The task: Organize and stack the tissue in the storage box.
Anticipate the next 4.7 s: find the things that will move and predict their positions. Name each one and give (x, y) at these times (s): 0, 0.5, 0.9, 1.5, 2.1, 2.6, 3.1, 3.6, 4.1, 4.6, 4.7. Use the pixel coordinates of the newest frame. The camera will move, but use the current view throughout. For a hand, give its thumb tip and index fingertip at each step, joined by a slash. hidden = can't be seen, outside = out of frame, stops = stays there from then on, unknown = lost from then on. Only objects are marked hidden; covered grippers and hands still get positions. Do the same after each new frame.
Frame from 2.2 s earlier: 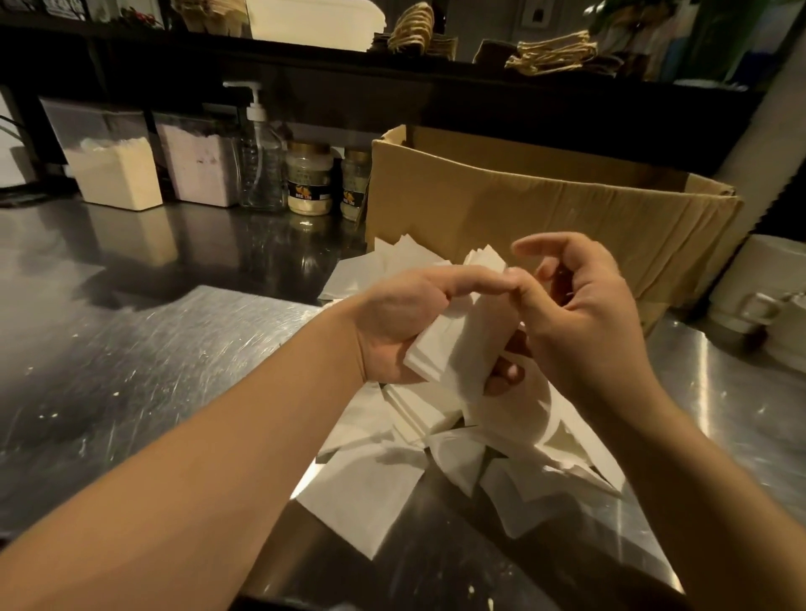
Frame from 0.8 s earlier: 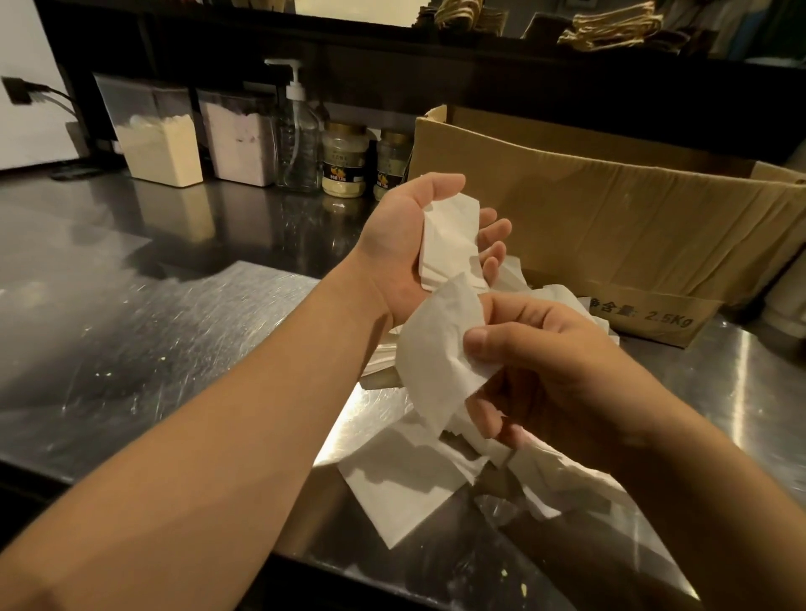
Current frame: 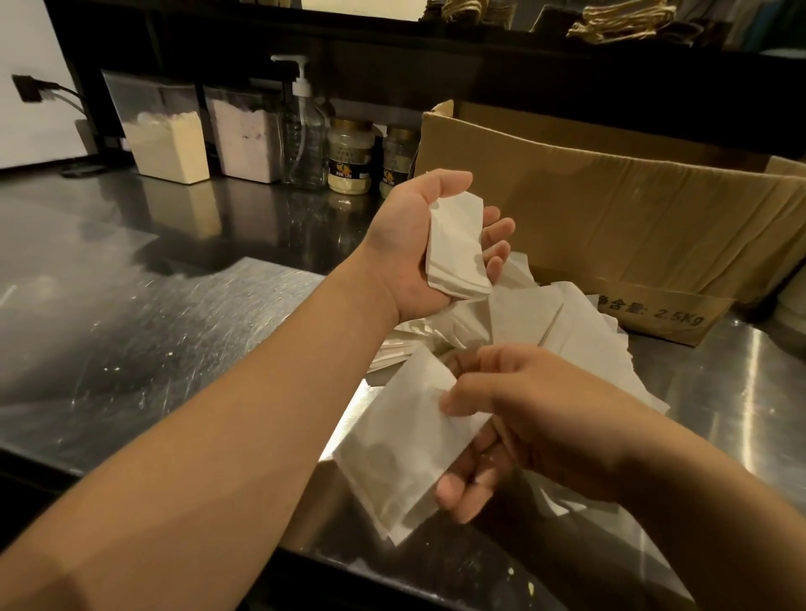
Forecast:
stack of folded white tissues: (456, 246) (459, 250) (461, 249) (469, 249) (490, 280) (510, 296) (516, 304) (499, 285) (464, 256) (462, 249) (458, 237)
folded white tissue: (409, 438) (451, 456) (428, 477) (472, 367) (517, 279) (517, 300) (521, 308) hidden hidden hidden hidden
folded white tissue: (397, 504) (449, 487) (431, 493) (476, 368) (521, 273) (528, 295) (531, 304) hidden hidden hidden hidden
small bundle of white tissues: (466, 388) (466, 388) (466, 388) (466, 388) (466, 388) (466, 388) (466, 388) (466, 388) (466, 388) (467, 366) (480, 336)
left hand: (471, 190)/(497, 221) (472, 193)/(497, 224) (475, 194)/(500, 225) (485, 189)/(517, 221) (522, 195)/(586, 232) (544, 225)/(592, 259) (522, 206)/(592, 265) (526, 222)/(571, 249) (481, 192)/(518, 223) (473, 181)/(512, 211) (465, 168)/(509, 194)
right hand: (432, 416)/(416, 407) (436, 380)/(462, 378) (433, 494)/(366, 408) (483, 319)/(479, 308) (553, 233)/(551, 234) (585, 235)/(582, 237) (575, 246)/(569, 257) (580, 239)/(595, 206) (488, 451)/(475, 354) (497, 358)/(476, 308) (513, 337)/(503, 305)

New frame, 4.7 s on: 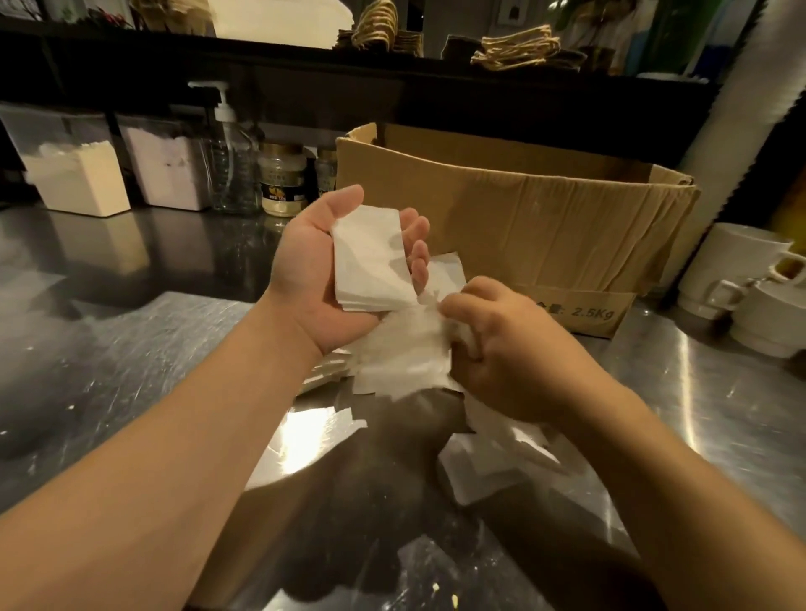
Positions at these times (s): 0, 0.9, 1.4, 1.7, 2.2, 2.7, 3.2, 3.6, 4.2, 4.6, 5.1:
stack of folded white tissues: (373, 258) (386, 270) (388, 274) (389, 277) (390, 281) (400, 286) (409, 323) (435, 328) (433, 328) (423, 315) (404, 301)
small bundle of white tissues: (403, 353) (446, 477) (446, 477) (441, 475) (441, 484) (451, 480) stops
folded white tissue: hidden hidden hidden hidden (447, 454) (467, 382) (454, 317) (445, 321) hidden hidden hidden
left hand: (369, 193)/(418, 214) (389, 207)/(435, 225) (393, 214)/(438, 233) (396, 216)/(438, 236) (398, 221)/(439, 243) (411, 229)/(450, 253) (444, 248)/(493, 280) (469, 283)/(507, 297) (461, 280)/(494, 277) (459, 273)/(491, 294) (425, 248)/(452, 259)
right hand: (434, 350)/(423, 320) (455, 473)/(430, 423) (453, 477)/(436, 449) (440, 505)/(418, 436) (426, 463)/(421, 442) (466, 338)/(463, 350) (492, 290)/(476, 296) (488, 286)/(480, 278) (414, 383)/(449, 229) (443, 326)/(465, 273) (424, 477)/(420, 440)

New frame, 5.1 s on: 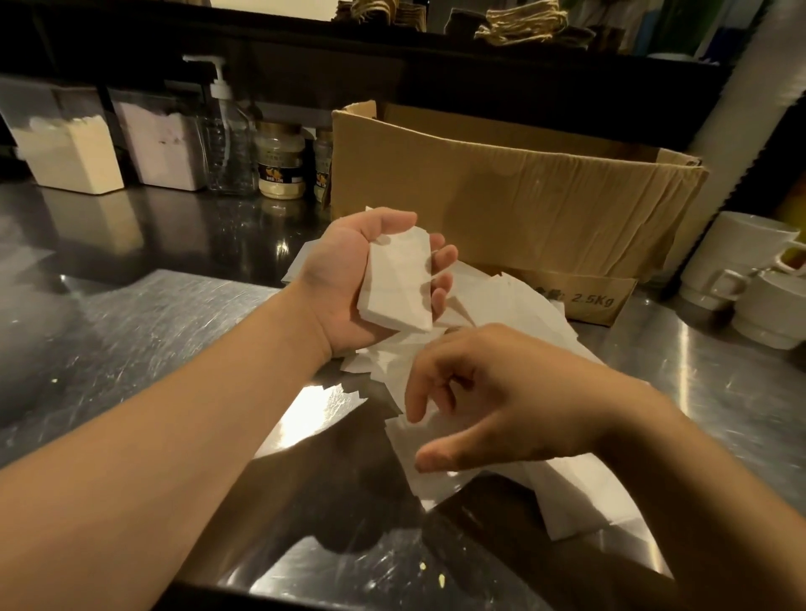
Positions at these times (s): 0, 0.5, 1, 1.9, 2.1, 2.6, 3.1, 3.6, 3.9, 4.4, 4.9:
small bundle of white tissues: (431, 456) (436, 459) (430, 454) (425, 456) (425, 464) (426, 457) (429, 463) (427, 469) (414, 457) (422, 466) (421, 465)
right hand: (412, 456)/(411, 419) (449, 518)/(413, 443) (444, 482)/(414, 438) (421, 418)/(383, 423) (404, 436)/(393, 436) (411, 396)/(402, 406) (415, 423)/(387, 423) (409, 438)/(395, 440) (402, 480)/(390, 434) (416, 456)/(400, 451) (417, 504)/(396, 459)

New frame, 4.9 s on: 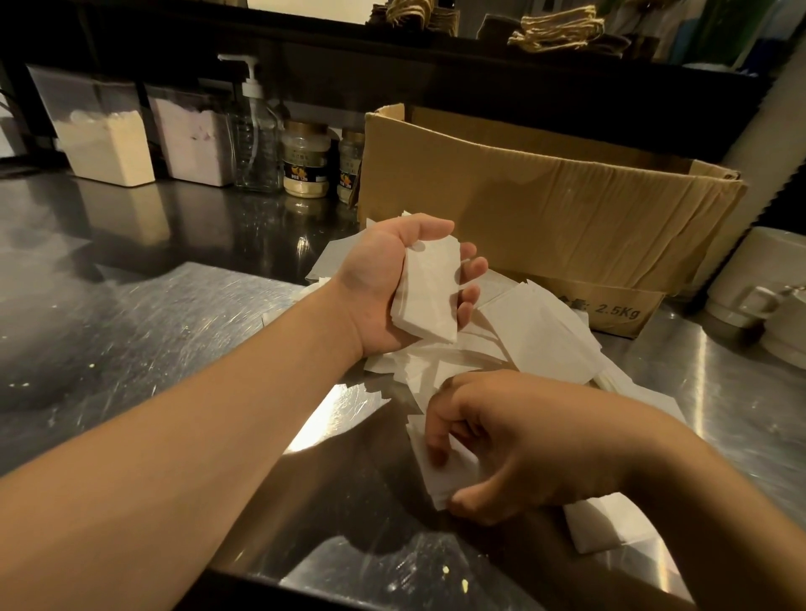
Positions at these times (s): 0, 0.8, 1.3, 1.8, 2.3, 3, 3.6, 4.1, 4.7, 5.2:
stack of folded white tissues: (428, 289) (429, 288) (441, 272) (446, 303) (453, 324) (459, 330) (462, 312) (457, 311) (448, 305) (459, 309)
folded white tissue: hidden (439, 450) (458, 370) (464, 309) (458, 328) (463, 332) hidden hidden hidden hidden
left hand: (454, 236)/(477, 255) (456, 235)/(478, 257) (468, 238)/(500, 267) (467, 216)/(522, 263) (490, 303)/(527, 301) (495, 307)/(529, 309) (498, 287)/(527, 281) (486, 257)/(519, 280) (487, 247)/(503, 274) (486, 272)/(522, 288)
right hand: (441, 507)/(420, 461) (434, 449)/(401, 416) (503, 324)/(497, 304) (511, 281)/(514, 247) (496, 274)/(497, 278) (510, 279)/(520, 298) (434, 385)/(486, 203) (439, 364)/(472, 236) (454, 343)/(464, 331) (434, 372)/(481, 226)

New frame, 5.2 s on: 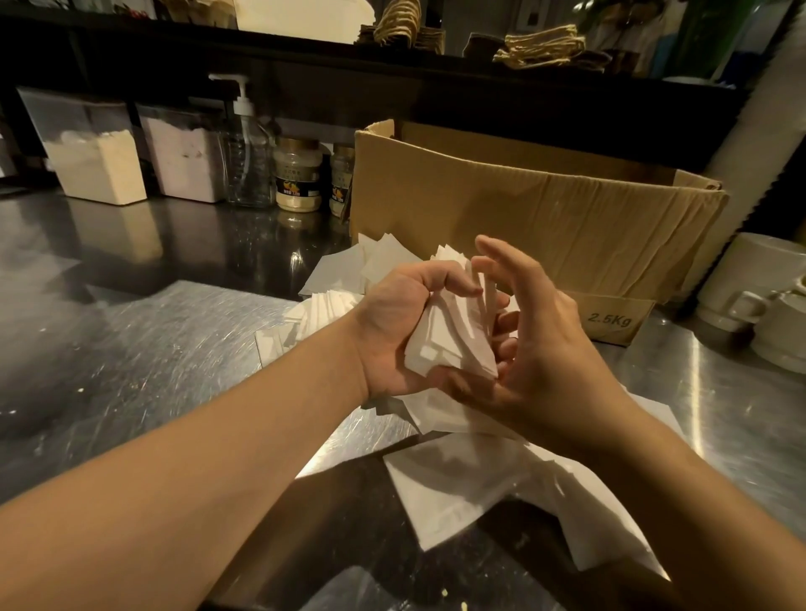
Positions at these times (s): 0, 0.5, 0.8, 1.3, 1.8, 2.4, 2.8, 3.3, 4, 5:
stack of folded white tissues: (451, 325) (443, 323) (443, 323) (455, 332) (453, 342) (424, 301) (431, 312) (431, 315) (431, 313) (440, 371)
small bundle of white tissues: (450, 486) (450, 486) (450, 486) (450, 486) (450, 486) (450, 486) (451, 485) (466, 471) (521, 392) (585, 253)
left hand: (477, 287)/(513, 302) (478, 269)/(496, 284) (476, 266)/(488, 278) (485, 300)/(515, 305) (490, 303)/(511, 308) (450, 252)/(468, 263) (462, 262)/(484, 275) (464, 267)/(483, 279) (462, 265)/(479, 282) (485, 353)/(501, 332)
right hand: (428, 389)/(471, 242) (441, 355)/(447, 328) (441, 352)/(452, 343) (416, 420)/(480, 219) (418, 418)/(469, 229) (461, 409)/(462, 392) (489, 512)/(446, 434) (490, 450)/(464, 440) (502, 358)/(484, 346) (561, 253)/(561, 261)

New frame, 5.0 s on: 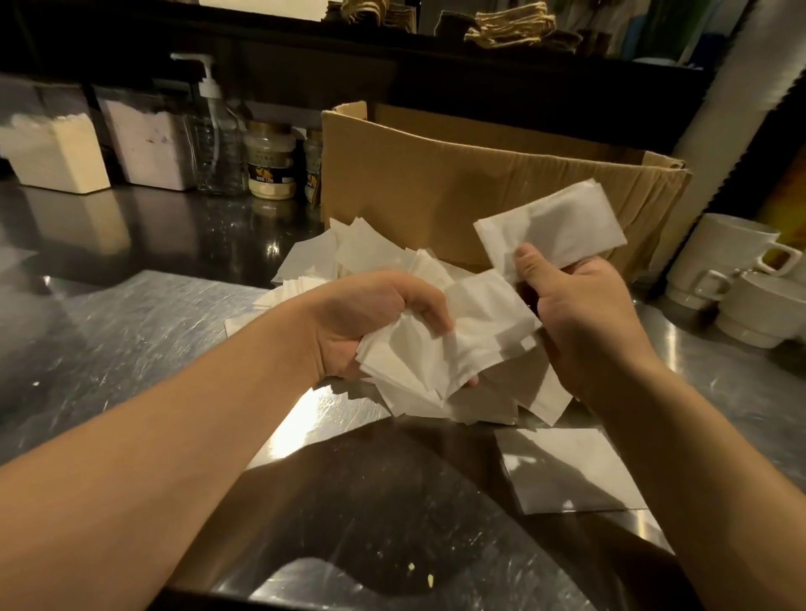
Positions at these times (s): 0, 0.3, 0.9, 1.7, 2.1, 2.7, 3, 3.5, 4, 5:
stack of folded white tissues: (409, 353) (413, 310) (412, 310) (440, 312) (426, 310) (425, 283) (425, 285) (413, 280) (406, 285) (416, 291)
small bundle of white tissues: (549, 231) (572, 213) (477, 266) (460, 308) hidden hidden hidden hidden hidden hidden
left hand: (453, 333)/(470, 312) (436, 292)/(444, 279) (436, 244)/(465, 261) (423, 226)/(475, 262) (454, 229)/(480, 268) (449, 239)/(456, 233) (449, 239)/(449, 228) (422, 217)/(439, 220) (423, 219)/(447, 239) (435, 232)/(457, 243)
right hand: (528, 233)/(528, 240) (562, 217)/(577, 201) (481, 263)/(481, 260) (470, 265)/(469, 265) (438, 282)/(461, 263) (403, 314)/(450, 257) (409, 316)/(455, 260) (419, 317)/(425, 294) (428, 320)/(414, 294) (398, 338)/(415, 299)

